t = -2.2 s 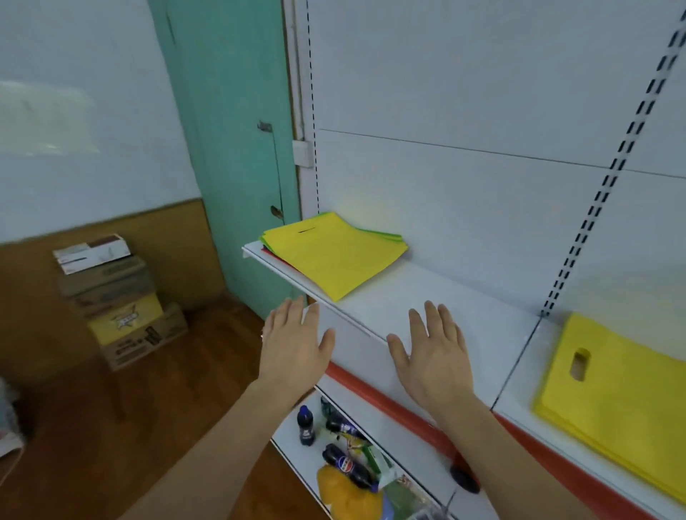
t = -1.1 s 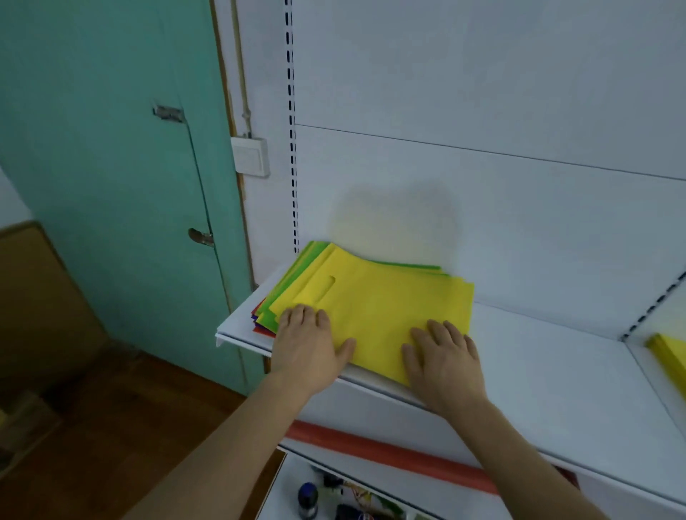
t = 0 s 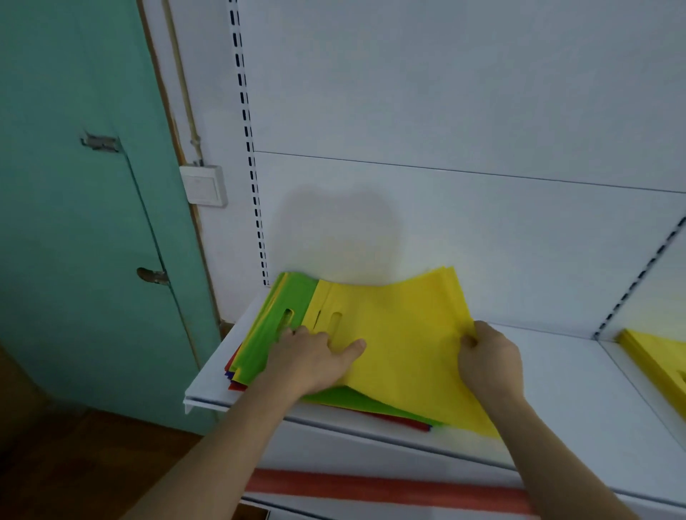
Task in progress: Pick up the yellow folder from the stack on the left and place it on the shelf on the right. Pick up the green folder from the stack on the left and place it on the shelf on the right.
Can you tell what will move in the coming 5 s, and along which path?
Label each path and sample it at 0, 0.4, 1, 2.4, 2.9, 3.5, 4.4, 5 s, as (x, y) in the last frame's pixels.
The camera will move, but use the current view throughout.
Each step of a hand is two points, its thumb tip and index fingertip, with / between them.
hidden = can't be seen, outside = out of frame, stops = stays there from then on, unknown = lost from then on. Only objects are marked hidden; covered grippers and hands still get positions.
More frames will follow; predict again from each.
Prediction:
yellow folder with handle slot: (394, 345) (421, 312) (429, 284) outside outside outside (662, 364) (662, 364)
left hand: (362, 345)/(322, 343) (343, 307)/(330, 296) (335, 293)/(347, 280) outside outside/(666, 385) outside/(651, 381) (498, 456)/(446, 418) (352, 395)/(318, 370)
right hand: (472, 343)/(468, 347) (514, 322)/(515, 329) (529, 345)/(545, 316) outside outside outside (615, 472)/(601, 427) (435, 399)/(442, 376)

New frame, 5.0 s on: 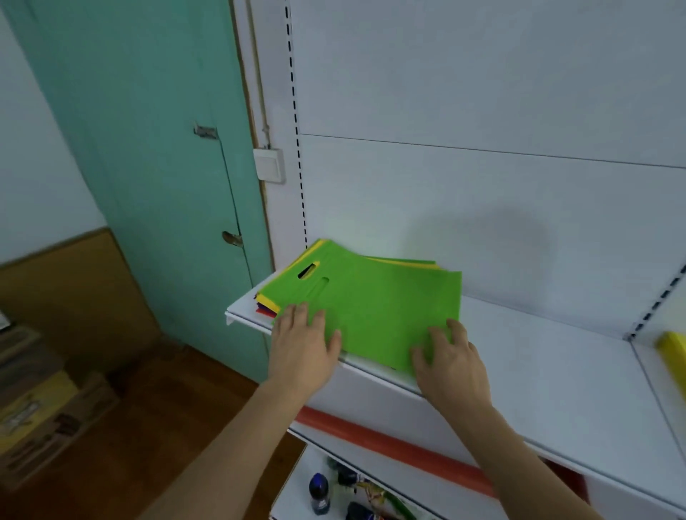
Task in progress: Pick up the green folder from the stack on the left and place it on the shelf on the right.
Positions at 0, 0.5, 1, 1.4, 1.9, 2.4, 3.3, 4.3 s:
green folder with handle slot: (373, 303) (367, 303) (378, 308) (398, 308) (410, 297) (430, 249) (593, 353) hidden
left hand: (340, 330)/(322, 311) (327, 305)/(310, 288) (336, 313)/(329, 288) (348, 320)/(346, 298) (338, 298)/(332, 278) (346, 247)/(351, 243) (465, 302)/(467, 289) outside
right hand: (418, 354)/(433, 340) (418, 328)/(421, 334) (429, 333)/(451, 327) (473, 343)/(481, 328) (474, 316)/(478, 310) (503, 297)/(505, 306) outside unknown

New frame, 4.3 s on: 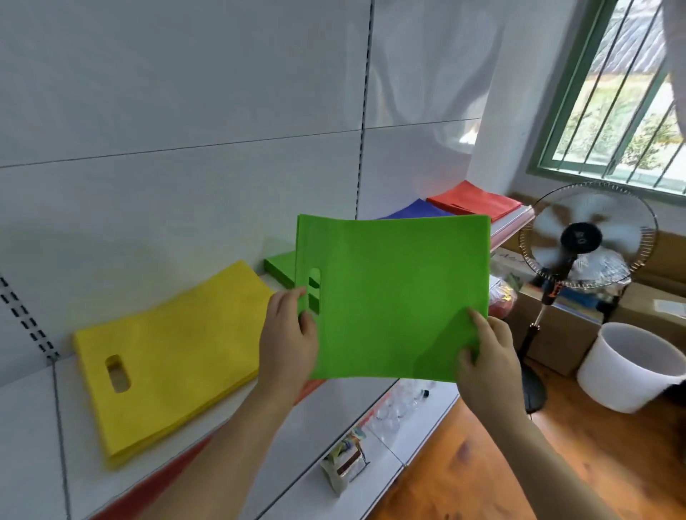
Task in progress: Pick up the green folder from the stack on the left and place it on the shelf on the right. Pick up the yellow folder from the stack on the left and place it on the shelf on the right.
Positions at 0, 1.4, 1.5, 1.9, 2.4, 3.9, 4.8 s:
green folder with handle slot: (394, 297) (347, 271) (348, 271) (353, 264) stops
left hand: (302, 314)/(303, 292) (328, 286)/(292, 290) (328, 288)/(295, 290) (324, 280)/(290, 279) (272, 352)/(217, 365) unknown
right hand: (470, 357)/(471, 317) (386, 265)/(388, 261) (386, 265)/(388, 261) (379, 259)/(374, 245) (321, 314)/(300, 291) outside outside

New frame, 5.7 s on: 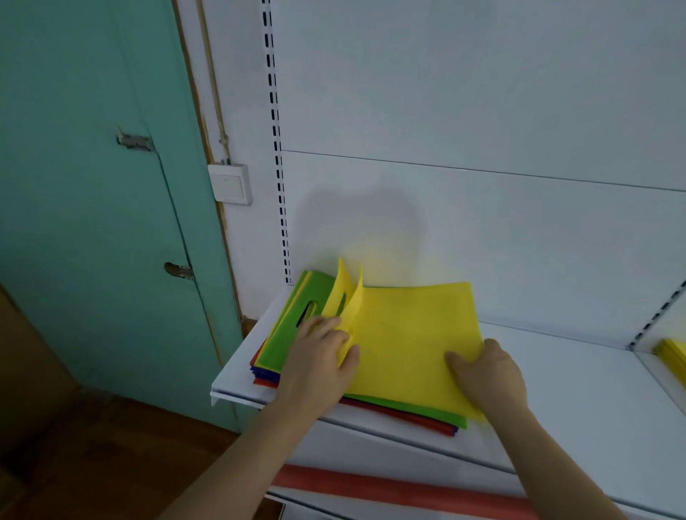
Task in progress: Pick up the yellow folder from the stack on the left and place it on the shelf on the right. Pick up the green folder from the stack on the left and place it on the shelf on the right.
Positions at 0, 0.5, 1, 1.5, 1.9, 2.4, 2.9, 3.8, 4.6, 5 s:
yellow folder with handle slot: (405, 343) (408, 341) (434, 279) (470, 292) outside outside outside outside outside outside
left hand: (354, 348)/(346, 343) (320, 334)/(315, 303) (340, 286)/(346, 273) (367, 293)/(379, 300) (499, 342)/(503, 332) outside outside outside outside/(611, 427) (524, 483)/(456, 436)
right hand: (452, 356)/(480, 359) (494, 364)/(496, 341) (514, 334)/(524, 335) (579, 376)/(606, 356) outside outside outside outside outside (645, 503)/(618, 436)

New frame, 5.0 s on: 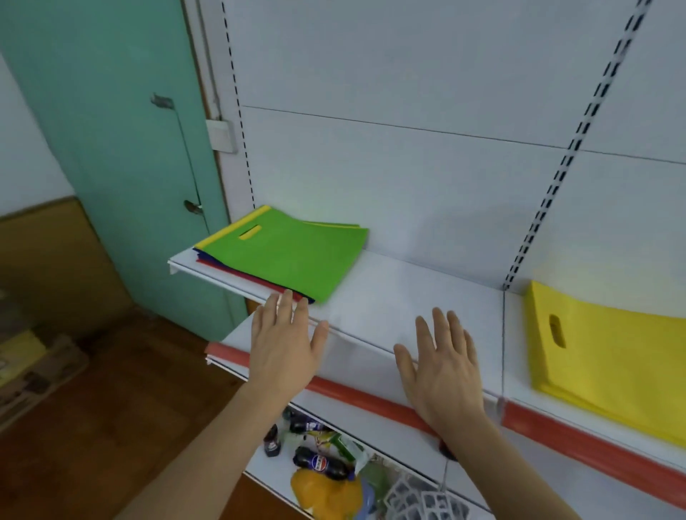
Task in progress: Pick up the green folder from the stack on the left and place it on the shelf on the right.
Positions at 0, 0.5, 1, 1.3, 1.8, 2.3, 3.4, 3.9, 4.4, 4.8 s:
green folder with handle slot: (292, 250) (292, 250) (295, 251) (301, 256) (306, 258) (313, 262) (332, 221) (328, 235) (332, 213) (340, 222)
left hand: (323, 323)/(302, 300) (255, 271)/(237, 256) (262, 264)/(249, 248) (268, 268)/(262, 257) (269, 268)/(270, 256) (270, 267)/(266, 256) (278, 214)/(286, 205) (262, 208)/(277, 222) (269, 209)/(274, 211) (280, 223)/(285, 220)
right hand: (400, 349)/(422, 323) (304, 279)/(327, 267) (286, 265)/(309, 258) (314, 276)/(339, 285) (347, 278)/(370, 273) (367, 290)/(367, 291) (385, 258)/(389, 256) (399, 276)/(399, 280) (399, 264)/(396, 263) (402, 283)/(408, 273)

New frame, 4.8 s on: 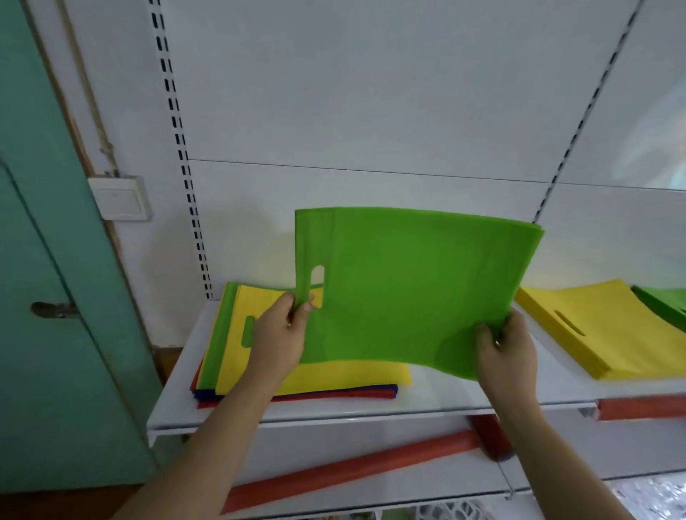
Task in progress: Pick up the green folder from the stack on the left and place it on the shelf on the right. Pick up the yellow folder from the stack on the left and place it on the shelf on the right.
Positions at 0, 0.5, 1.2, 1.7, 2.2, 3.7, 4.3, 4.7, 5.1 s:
green folder with handle slot: (407, 289) (607, 352) outside outside outside outside hidden hidden hidden
left hand: (307, 307)/(314, 302) (462, 331)/(466, 319) outside outside outside/(673, 310) (642, 404)/(595, 386) (465, 436)/(415, 419) (333, 390)/(293, 378) (291, 371)/(253, 359)
right hand: (484, 331)/(490, 321) outside outside outside outside outside/(643, 350) (482, 391)/(455, 355) (370, 367)/(356, 337) (319, 364)/(319, 345)

